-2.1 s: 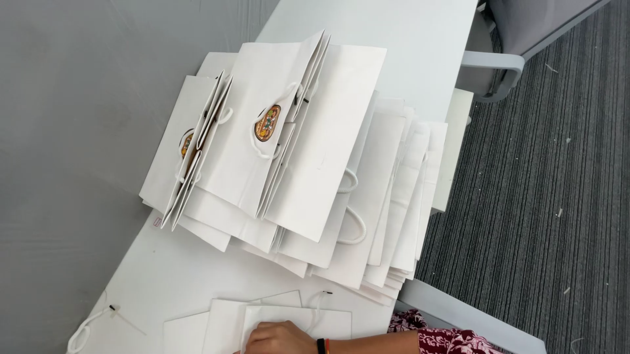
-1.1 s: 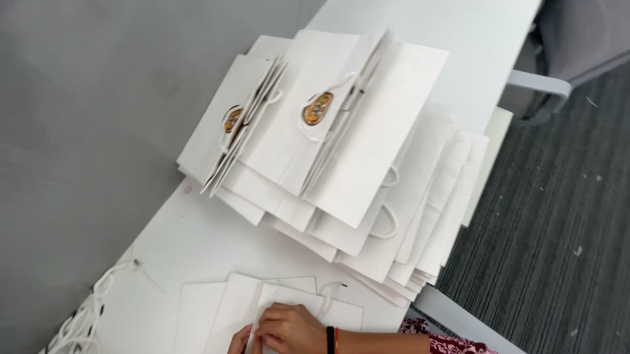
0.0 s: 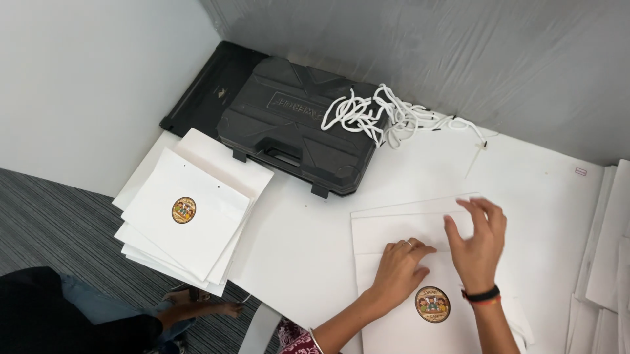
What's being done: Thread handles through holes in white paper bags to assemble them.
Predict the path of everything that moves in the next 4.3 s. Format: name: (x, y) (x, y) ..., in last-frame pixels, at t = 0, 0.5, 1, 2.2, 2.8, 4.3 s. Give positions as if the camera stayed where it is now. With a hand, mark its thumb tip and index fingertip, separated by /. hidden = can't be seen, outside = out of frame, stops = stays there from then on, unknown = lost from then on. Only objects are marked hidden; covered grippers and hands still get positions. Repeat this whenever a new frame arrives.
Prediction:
stack of white paper bags with logos: (189, 210) (189, 210) (189, 210) (189, 210) (195, 203) (287, 137)
white paper bag with round logo: (433, 300) (426, 301) (425, 304) (428, 273) stops
bunch of white cord handles: (384, 116) (384, 110) (424, 128) (459, 158) stops
left hand: (423, 270)/(432, 251) (428, 274)/(429, 256) (427, 275)/(429, 256) (173, 249)/(136, 269) (187, 243)/(188, 242) (252, 170)/(233, 169)
right hand: (446, 218)/(457, 202) (376, 133)/(358, 121) (380, 144)/(391, 118) (485, 176)/(482, 166) (473, 187)/(473, 181) (408, 129)/(402, 117)

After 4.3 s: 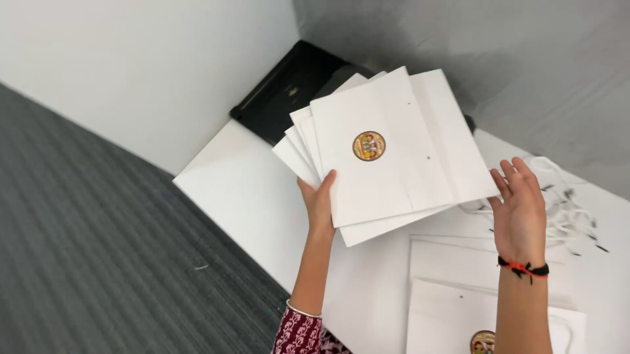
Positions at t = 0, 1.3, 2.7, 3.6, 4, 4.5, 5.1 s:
stack of white paper bags with logos: (379, 149) (421, 157) stops
white paper bag with round logo: (482, 325) (496, 341) (529, 341) (528, 345) (532, 346) (531, 345) (536, 344)
white cord handle with black tips: hidden (571, 322) (541, 318) (528, 321) (526, 322) (522, 320) (522, 326)
left hand: (332, 172)/(307, 165) (474, 317)/(476, 286) (465, 308)/(471, 311) (468, 318)/(468, 313) (473, 324)/(474, 315) (472, 330)/(475, 304) (478, 332)/(497, 301)
right hand: (520, 175)/(509, 160) (567, 323)/(577, 324) (511, 330)/(511, 321) (481, 330)/(486, 329) (483, 330)/(487, 331) (479, 332)/(483, 326) (491, 350)/(507, 351)

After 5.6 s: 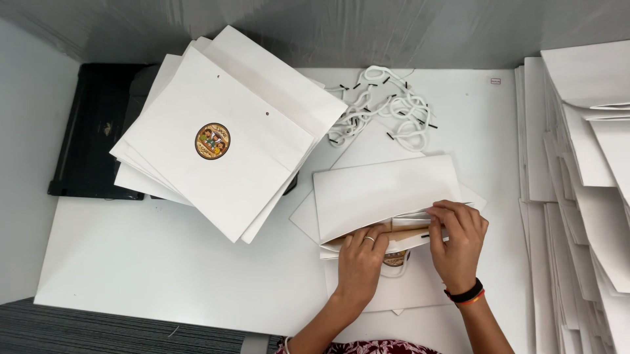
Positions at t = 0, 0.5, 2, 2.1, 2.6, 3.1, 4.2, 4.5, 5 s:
white paper bag with round logo: (392, 231) (392, 231) (396, 234) (398, 235) (398, 237) (400, 235) (384, 241) stops
white cord handle with black tips: (396, 275) hidden (369, 268) (368, 268) (365, 269) (366, 262) (370, 278) stops
white cord handle with black tips: hidden hidden (428, 189) (429, 190) (431, 193) (444, 195) (438, 218) (416, 210) (404, 210)
left hand: (373, 247)/(382, 239) (418, 244)/(408, 218) (434, 246)/(426, 240) (435, 246)/(426, 240) (433, 246)/(424, 243) (429, 253)/(422, 251) (359, 244)/(356, 241) stops
right hand: (434, 217)/(430, 212) (431, 235)/(428, 215) (442, 231)/(435, 234) (442, 231)/(436, 234) (435, 244)/(433, 244) (449, 215)/(443, 213) (433, 221)/(433, 215) (437, 200)/(417, 195) (398, 201)/(398, 201)

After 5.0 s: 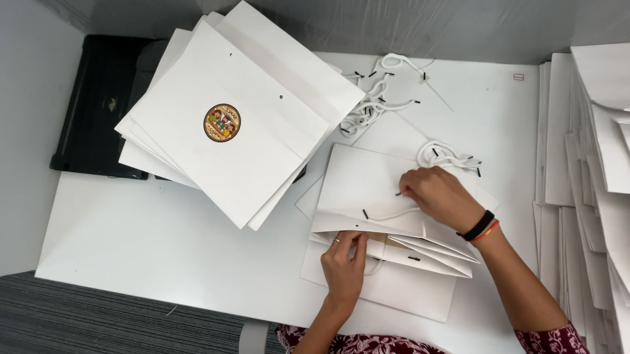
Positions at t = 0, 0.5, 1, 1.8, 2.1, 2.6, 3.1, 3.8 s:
white paper bag with round logo: (389, 234) (390, 234) (392, 234) (397, 232) (392, 237) (396, 234) (406, 253) (594, 228)
white cord handle with black tips: (375, 270) (375, 269) (376, 268) (378, 265) (384, 266) (392, 266) (401, 266) (537, 236)
white cord handle with black tips: (415, 205) (388, 200) (378, 217) (390, 217) (396, 205) (395, 198) (407, 197) (627, 137)
white cord handle with black tips: (406, 210) (406, 210) (406, 210) (406, 210) (426, 200) (412, 143) (472, 147) (472, 147)
left hand: (363, 234)/(362, 230) (357, 231)/(360, 228) (358, 230)/(360, 229) (372, 240)/(363, 245) (385, 250)/(374, 245) (396, 260)/(388, 252) (375, 227)/(348, 200) (330, 209)/(316, 181)
right hand: (409, 195)/(409, 195) (375, 194)/(361, 191) (367, 221)/(360, 222) (401, 207)/(397, 208) (449, 195)/(427, 180) (427, 128)/(433, 126) (500, 200)/(503, 195) outside

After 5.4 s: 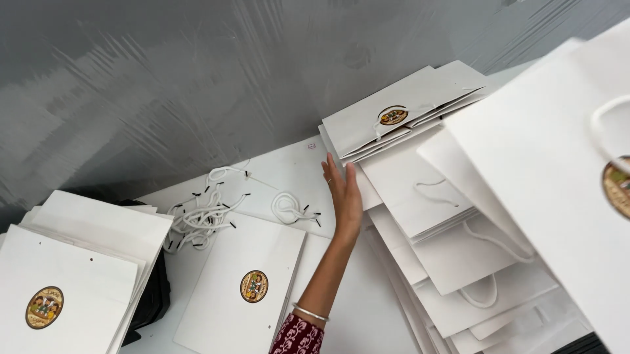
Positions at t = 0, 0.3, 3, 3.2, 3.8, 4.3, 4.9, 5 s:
white paper bag with round logo: hidden (547, 120) (376, 130) (376, 130) hidden hidden hidden hidden
white paper bag with round logo: (241, 287) (241, 287) (265, 287) (262, 292) (251, 294) (263, 300) (279, 278) (279, 278)
white cord handle with black tips: hidden (556, 63) (383, 92) (383, 92) hidden hidden hidden hidden
white cord handle with black tips: (288, 208) (288, 208) (288, 208) (291, 210) (285, 218) (312, 268) (305, 338) (305, 339)
left hand: (350, 163)/(327, 155) (355, 154)/(337, 143) (300, 296)/(273, 271) (288, 317)/(257, 292) (241, 313)/(240, 312) (239, 343)/(251, 330) (248, 326)/(241, 314) (255, 334)/(240, 319)

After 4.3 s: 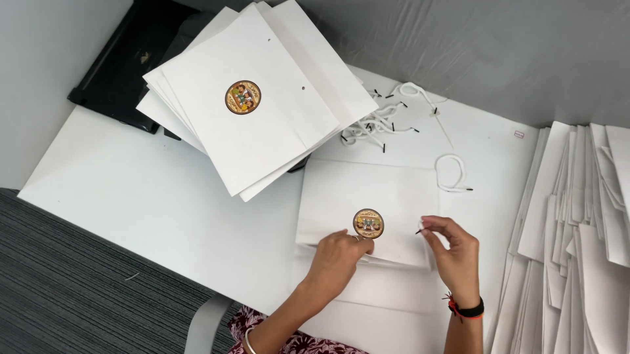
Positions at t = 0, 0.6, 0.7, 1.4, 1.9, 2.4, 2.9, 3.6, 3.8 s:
white paper bag with round logo: (367, 231) (391, 225) stops
white cord handle with black tips: (431, 246) (374, 286) (374, 286) (372, 290) (370, 293) (374, 287) (403, 227) (381, 220) (371, 222)
left hand: (350, 251)/(366, 251) (360, 244)/(360, 230) (363, 255)/(359, 234) (366, 254)/(370, 253) (366, 260)/(368, 257) (361, 255)/(363, 257) (352, 239)/(353, 243) (350, 213)/(355, 202) (352, 210)/(355, 200)
right hand: (426, 230)/(424, 218) (386, 254)/(385, 245) (385, 256)/(385, 246) (381, 255)/(381, 247) (380, 263)/(379, 257) (390, 264)/(387, 253) (446, 233)/(450, 221) (399, 218)/(400, 214) (372, 204)/(370, 197)

